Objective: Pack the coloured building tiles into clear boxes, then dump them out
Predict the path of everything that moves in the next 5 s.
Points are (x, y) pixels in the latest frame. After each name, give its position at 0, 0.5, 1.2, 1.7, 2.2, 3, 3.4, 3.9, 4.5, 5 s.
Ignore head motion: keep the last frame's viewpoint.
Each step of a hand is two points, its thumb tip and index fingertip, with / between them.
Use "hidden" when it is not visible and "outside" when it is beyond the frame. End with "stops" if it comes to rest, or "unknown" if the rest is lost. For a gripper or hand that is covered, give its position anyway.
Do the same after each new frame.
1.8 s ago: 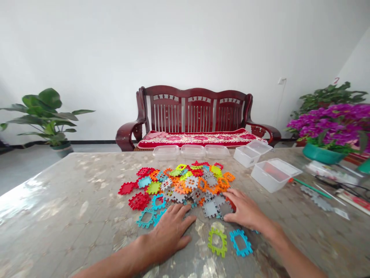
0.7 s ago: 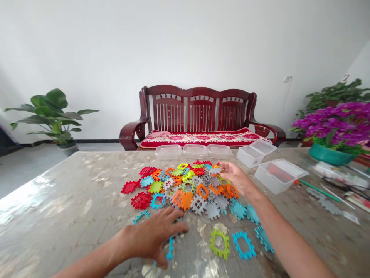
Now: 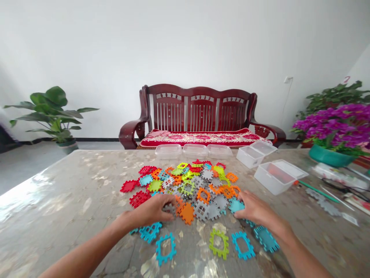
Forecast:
lime green square frame tile: (219, 243) (219, 243) (219, 243) (219, 243) (219, 243) (219, 243) (219, 243) (220, 237) (205, 204) (197, 187)
blue square frame tile: (243, 245) (243, 245) (243, 245) (243, 245) (243, 245) (229, 207) (202, 181) (202, 181) hidden hidden
blue solid square tile: (267, 239) (267, 239) (267, 239) (267, 240) (256, 227) (231, 207) (206, 181) (206, 181) hidden hidden
blue square frame tile: (166, 249) (166, 249) (163, 249) (161, 237) (164, 188) (157, 176) (157, 176) (157, 176) hidden hidden
blue window tile: (150, 231) (150, 231) (150, 231) (150, 231) (150, 231) (143, 226) (142, 185) (133, 194) stops
left hand: (170, 217)/(174, 212) (174, 213)/(177, 207) (161, 251)/(167, 240) (150, 249)/(169, 232) (158, 200)/(169, 181) (134, 233)/(149, 217) (146, 192)/(149, 174) (158, 211)/(170, 200) (205, 204)/(209, 193) (241, 180)/(233, 174)
right hand: (238, 214)/(238, 204) (237, 197)/(234, 193) (232, 209)/(227, 198) (267, 232)/(252, 217) (266, 236)/(252, 224) (235, 215)/(223, 202) (214, 211)/(211, 200) (231, 245)/(215, 232) (240, 175)/(238, 173) (246, 175)/(240, 175)

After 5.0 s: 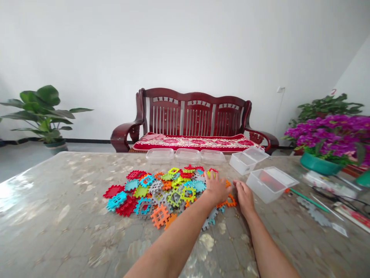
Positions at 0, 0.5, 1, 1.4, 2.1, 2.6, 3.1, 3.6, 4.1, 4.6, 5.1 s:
pile of coloured building tiles: (171, 193) (168, 194) (158, 197) (142, 197) (100, 199) (83, 200) (83, 203) (83, 203) (82, 201) (91, 198) (91, 198)
lime green square frame tile: (188, 194) (183, 200) (163, 206) (141, 209) hidden hidden hidden hidden hidden hidden hidden
blue window tile: (116, 202) (116, 202) (108, 202) (95, 202) (55, 203) (39, 203) stops
grey solid square tile: hidden hidden (191, 227) (182, 233) (176, 237) stops
left hand: (232, 188)/(224, 180) (225, 192)/(217, 181) (208, 191)/(203, 181) (191, 192)/(189, 182) (153, 190)/(156, 182) (145, 189)/(149, 179) (191, 176)/(193, 171) (185, 179)/(184, 174) (158, 183)/(159, 177) (203, 175)/(199, 169) (204, 185)/(202, 174)
right hand: (238, 182)/(232, 182) (233, 187)/(229, 184) stops

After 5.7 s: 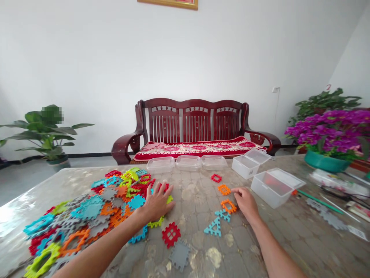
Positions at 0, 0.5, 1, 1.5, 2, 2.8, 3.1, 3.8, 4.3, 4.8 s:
pile of coloured building tiles: (92, 215) (95, 214) (95, 214) (95, 214) (96, 220) (94, 220) (94, 220) (90, 219) (104, 213) (113, 211)
orange round-hole tile: (228, 206) (228, 206) (234, 229) (208, 247) (208, 247) (180, 221) (174, 222) (157, 231) stops
orange window tile: (224, 189) (224, 189) (228, 212) (191, 224) (171, 218) hidden hidden (145, 226) stops
red window tile: (171, 234) hidden hidden hidden hidden (125, 233) stops
grey solid square tile: (180, 254) (180, 254) (180, 254) (154, 263) (122, 268) (93, 273) (93, 273) (93, 273) hidden hidden
blue triangle tile: (214, 227) (214, 227) (212, 231) (187, 242) (163, 235) hidden hidden (135, 248) stops
red square frame tile: (216, 178) (217, 178) (218, 195) (184, 205) (166, 202) (151, 206) stops
left hand: (174, 201)/(174, 186) (225, 188)/(222, 177) (233, 222)/(230, 203) (186, 231)/(193, 213) (166, 227)/(175, 210) (185, 223)/(186, 208) (178, 223)/(179, 207) (140, 176)/(143, 176) (142, 172)/(139, 168) (142, 171)/(141, 169)

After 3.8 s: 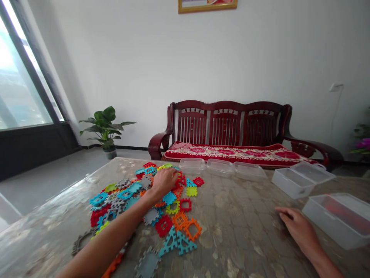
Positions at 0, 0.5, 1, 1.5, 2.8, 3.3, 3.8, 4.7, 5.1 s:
pile of coloured building tiles: (139, 205) (144, 201) (150, 200) (150, 201) (148, 202) (149, 200) (146, 204) (144, 199) (141, 200)
left hand: (177, 174)/(178, 174) (175, 170)/(171, 165) (173, 169)/(173, 166) (174, 176)/(171, 169) (162, 165)/(157, 162) (153, 168)/(151, 168) (147, 170)/(147, 171) (201, 185)/(204, 177) (192, 187)/(195, 183)

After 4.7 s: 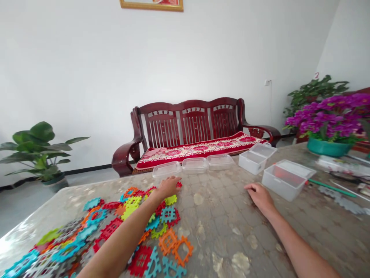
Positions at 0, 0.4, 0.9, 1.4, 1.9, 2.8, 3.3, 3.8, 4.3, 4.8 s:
pile of coloured building tiles: (110, 230) (105, 233) (98, 247) (94, 251) (87, 257) (78, 262) stops
orange window tile: (168, 242) (168, 242) (168, 242) (168, 242) (168, 242) (168, 242) (168, 242) (173, 233) (155, 241) (153, 241)
blue triangle tile: (153, 265) (153, 265) (153, 265) (153, 265) (153, 265) (153, 265) (153, 265) (144, 275) outside (132, 276)
left hand: (179, 189)/(181, 180) (170, 194)/(173, 189) (164, 210)/(164, 199) (170, 222)/(173, 214) (136, 204)/(135, 198) (139, 274)/(149, 253) (145, 240)/(150, 214) (172, 256)/(178, 238) (150, 232)/(159, 224) (160, 225)/(164, 210)

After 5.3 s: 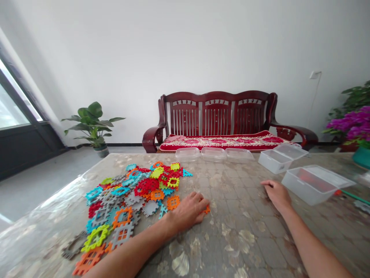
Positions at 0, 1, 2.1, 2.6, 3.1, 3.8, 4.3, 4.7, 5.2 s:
pile of coloured building tiles: (128, 197) (134, 196) (138, 197) (136, 194) (137, 196) (144, 193) stops
left hand: (203, 215)/(210, 208) (134, 229)/(128, 207) (127, 189)/(123, 176) (107, 240)/(100, 217) (116, 212)/(121, 202) (114, 185)/(105, 185) (111, 187)/(112, 184) (130, 167)/(134, 163) (148, 177)/(150, 171)

